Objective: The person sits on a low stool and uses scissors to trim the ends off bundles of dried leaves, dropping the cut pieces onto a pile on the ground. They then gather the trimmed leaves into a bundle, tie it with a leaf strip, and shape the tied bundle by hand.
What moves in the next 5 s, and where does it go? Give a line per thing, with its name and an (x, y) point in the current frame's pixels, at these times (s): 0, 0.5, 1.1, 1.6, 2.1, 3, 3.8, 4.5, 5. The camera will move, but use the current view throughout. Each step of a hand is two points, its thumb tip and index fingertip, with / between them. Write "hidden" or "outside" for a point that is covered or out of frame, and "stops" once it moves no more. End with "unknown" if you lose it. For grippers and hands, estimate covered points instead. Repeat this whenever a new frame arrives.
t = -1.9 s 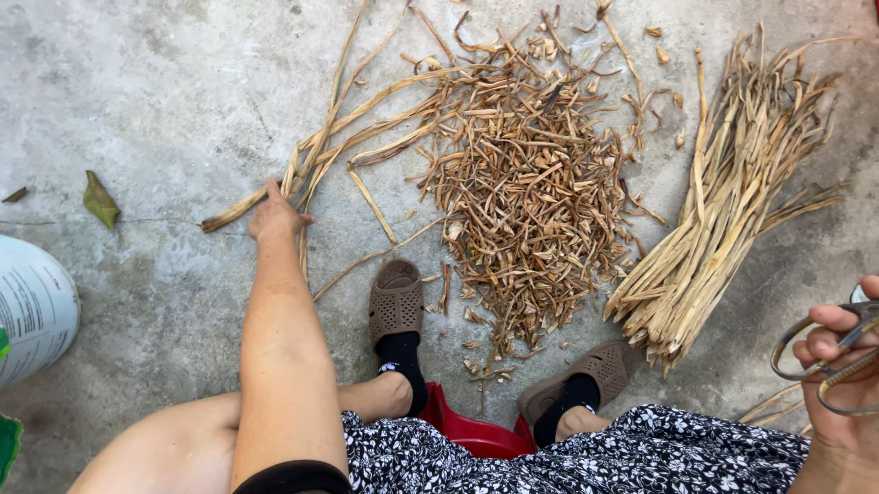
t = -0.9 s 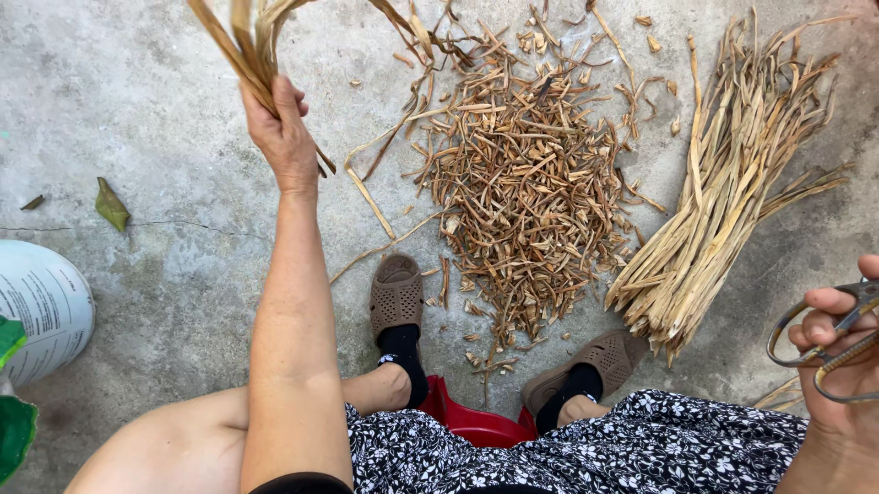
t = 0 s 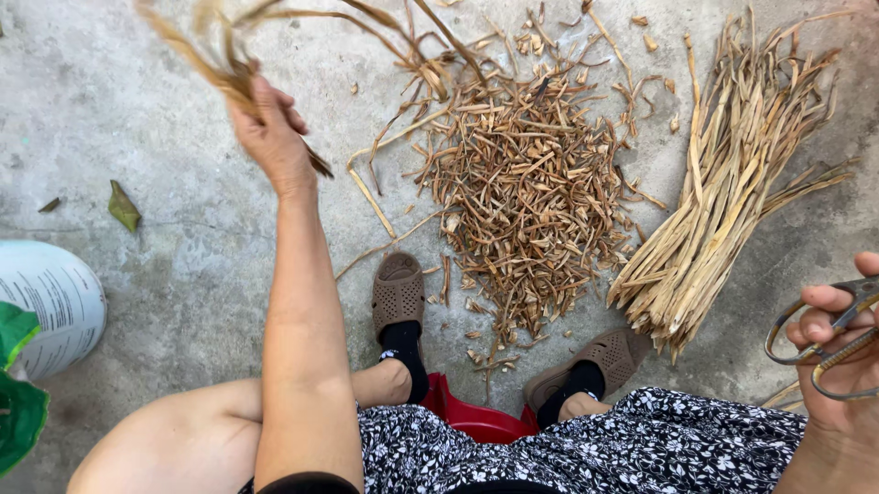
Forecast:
metal scissors: (843, 327) (855, 312) (857, 267) (876, 299) (840, 216) (643, 209) (623, 246) (757, 225) (777, 225)
small bunch of dried leaves: (231, 75) (362, 160) (366, 158) (334, 123) outside (524, 107) (580, 153) (639, 238) (637, 211)
left hand: (267, 80)/(269, 73) (385, 210)/(360, 207) (386, 212)/(367, 208) (366, 151)/(353, 154) outside (531, 57)/(537, 53) (585, 141)/(612, 161) (661, 270)/(661, 204) (629, 232)/(633, 225)
right hand: outside/(860, 293) (868, 321)/(847, 300) (832, 295)/(808, 273) (841, 326)/(819, 300) (803, 244)/(789, 215) (586, 243)/(611, 206) (579, 246)/(650, 209) (677, 242)/(714, 204) (698, 223)/(747, 198)

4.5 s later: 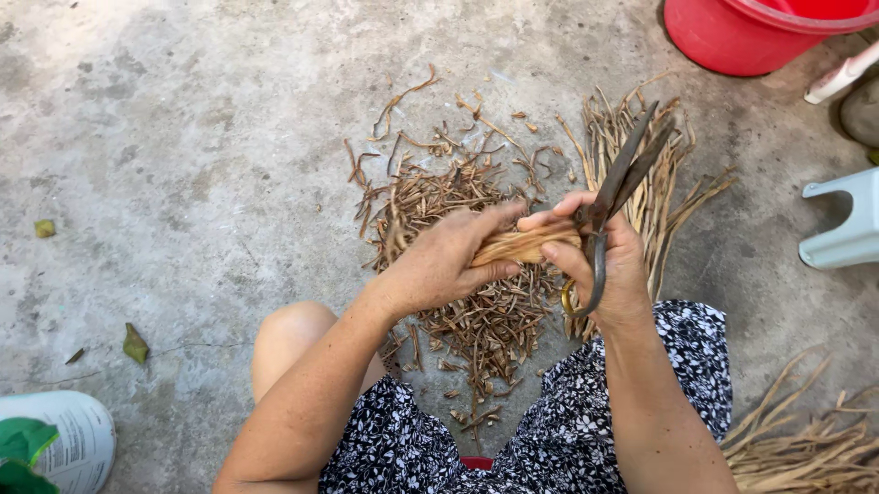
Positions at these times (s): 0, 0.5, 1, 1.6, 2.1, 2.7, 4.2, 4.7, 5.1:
metal scissors: (599, 213) (620, 210) (620, 210) (588, 221) (575, 229) (562, 249) (549, 235) (559, 235) (557, 236)
small bunch of dried leaves: (515, 244) (522, 230) (520, 240) (477, 249) (503, 241) (436, 212) (458, 229) (457, 247) (460, 255)
left hand: (527, 259)/(515, 214) (518, 246)/(532, 244) (511, 251)/(514, 240) (464, 216)/(470, 215) (518, 258)/(521, 233) (452, 225)/(453, 220) (483, 235)/(479, 222) (474, 232)/(489, 221) (462, 240)/(492, 234)
right hand: (551, 242)/(565, 207) (565, 225)/(593, 197) (554, 225)/(586, 195) (532, 234)/(566, 194) (523, 243)/(552, 214) (533, 278)/(543, 225) (511, 264)/(526, 222) stops

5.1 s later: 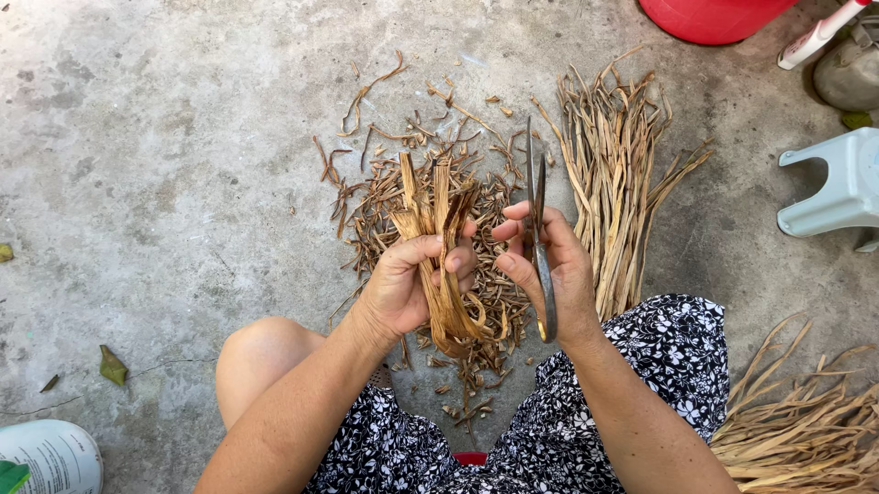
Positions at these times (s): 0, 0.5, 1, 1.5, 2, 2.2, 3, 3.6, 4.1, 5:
metal scissors: (537, 226) (501, 237) (496, 237) (494, 238) (493, 234) (514, 227) (531, 226) (542, 219) (559, 213) (501, 232)
small bunch of dried leaves: (439, 254) (424, 235) (434, 234) (439, 236) (438, 235) (437, 238) (443, 245) (469, 243) (482, 242) (441, 226)
left hand: (440, 238)/(471, 229) (443, 216)/(438, 210) (465, 225)/(454, 212) (469, 226)/(457, 204) (464, 223)/(452, 198) (463, 226)/(453, 197) (471, 236)/(472, 207) (490, 236)/(500, 217) (514, 257)/(511, 217) (475, 220)/(465, 198)
right hand: (496, 258)/(510, 214) (467, 278)/(499, 217) (458, 281)/(499, 217) (461, 275)/(497, 226) (470, 274)/(489, 237) (481, 255)/(493, 225) (495, 262)/(505, 226) (505, 239)/(524, 202) (514, 241)/(532, 206) (463, 276)/(502, 215)

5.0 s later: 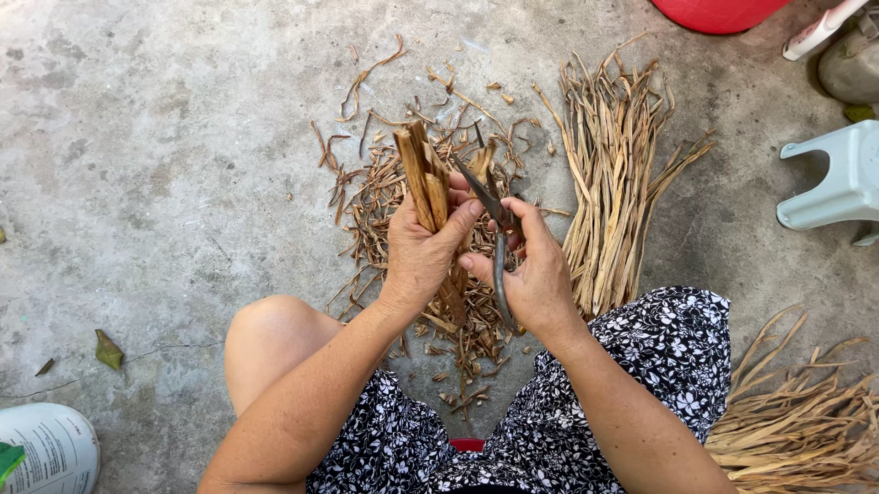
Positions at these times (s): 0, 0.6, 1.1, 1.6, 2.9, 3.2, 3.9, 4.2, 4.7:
metal scissors: (500, 220) (498, 215) (531, 203) (523, 217) (556, 198) (601, 183) (501, 217) stops
small bunch of dried leaves: (439, 213) (444, 212) (461, 219) (463, 223) (493, 231) (484, 236) (446, 216) stops
left hand: (474, 207)/(464, 185) (483, 211)/(471, 188) (485, 215)/(494, 198) (480, 211)/(491, 206) (510, 245)/(518, 196) (501, 236)/(511, 211) (464, 203)/(472, 203) (462, 202)/(471, 212) (465, 200)/(477, 212)
right hand: (461, 264)/(501, 203) (468, 249)/(488, 213) (487, 234)/(506, 202) (491, 231)/(510, 198) (514, 224)/(537, 191) (539, 216)/(564, 182) (464, 263)/(498, 204) (459, 262)/(494, 208) (465, 258)/(486, 217)

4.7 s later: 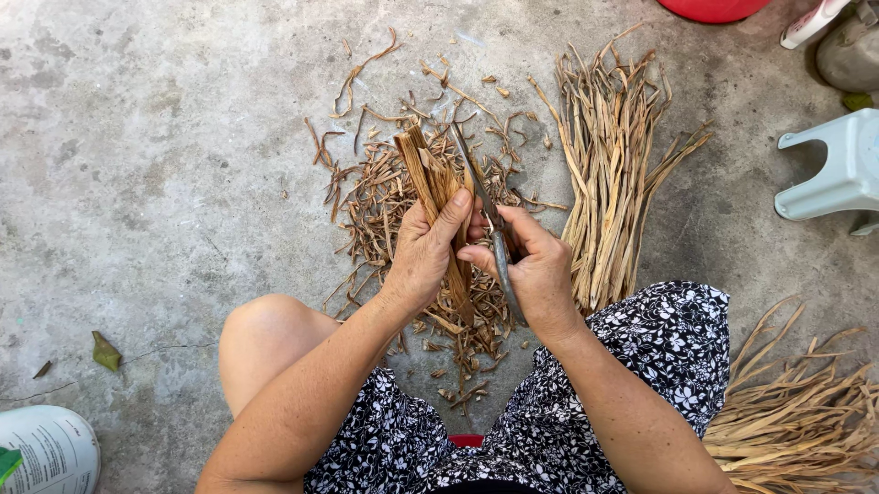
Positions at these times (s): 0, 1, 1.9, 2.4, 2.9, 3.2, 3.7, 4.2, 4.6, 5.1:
metal scissors: (492, 217) (571, 180) (511, 217) (501, 218) (506, 215) (558, 215) (528, 261) (497, 203) (623, 215) (477, 275)
small bunch of dried leaves: (444, 213) (490, 231) (446, 213) (449, 215) (452, 217) (456, 251) (456, 266) (459, 193) (602, 185) (398, 227)
left hand: (461, 196)/(473, 207) (517, 254)/(516, 203) (474, 204)/(473, 190) (480, 209)/(479, 199) (480, 216)/(479, 202) (484, 266)/(486, 258) (489, 291)/(482, 276) (511, 201)/(503, 195) (477, 190)/(512, 228) (347, 123)/(372, 108)
right hand: (461, 254)/(482, 212) (519, 217)/(538, 184) (475, 248)/(500, 196) (467, 248)/(490, 207) (480, 244)/(489, 217) (526, 252)/(532, 198) (521, 299)/(524, 237) (461, 260)/(489, 178) (565, 194)/(598, 161) (458, 327)/(450, 302)

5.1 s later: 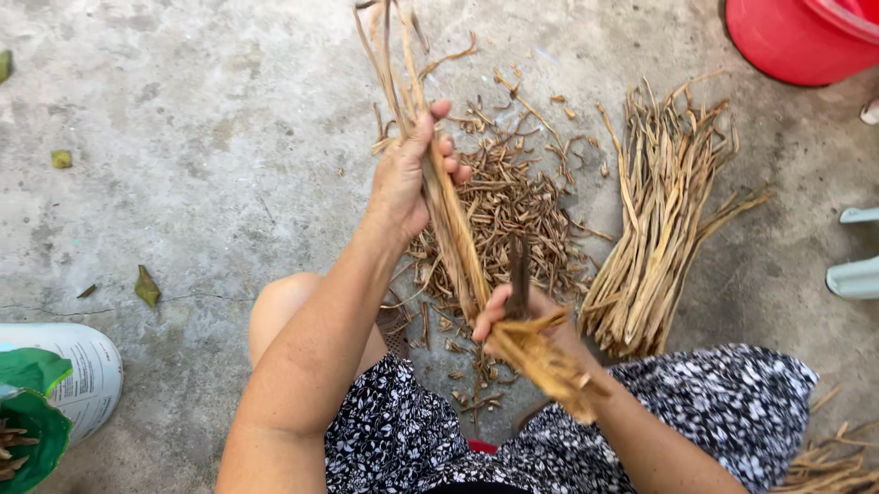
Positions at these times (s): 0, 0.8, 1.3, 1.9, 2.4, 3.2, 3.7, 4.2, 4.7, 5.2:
metal scissors: (518, 288) (574, 264) (523, 244) (582, 244) (541, 253) (542, 261) (550, 256) (568, 250) (550, 251) (617, 253)
small bunch of dried leaves: (450, 226) (430, 217) (493, 220) (484, 215) (485, 232) (396, 186) (405, 208) (403, 218) (424, 255) (381, 204)
left hand: (423, 117)/(447, 107) (431, 178)/(453, 156) (504, 199)/(516, 174) (491, 229)/(506, 225) (496, 245)/(502, 222) (392, 194)/(424, 189) (403, 221)/(433, 217) (395, 231)/(420, 235) (415, 270)/(420, 284) (371, 214)/(404, 211)
right hand: (489, 335)/(486, 309) (530, 293)/(545, 273) (487, 262)/(510, 242) (543, 267)/(562, 220) (518, 296)/(550, 238) (535, 293)/(516, 263) (542, 287)/(524, 260) (566, 283)/(535, 260) (538, 284)/(527, 262) (608, 269)/(570, 256)

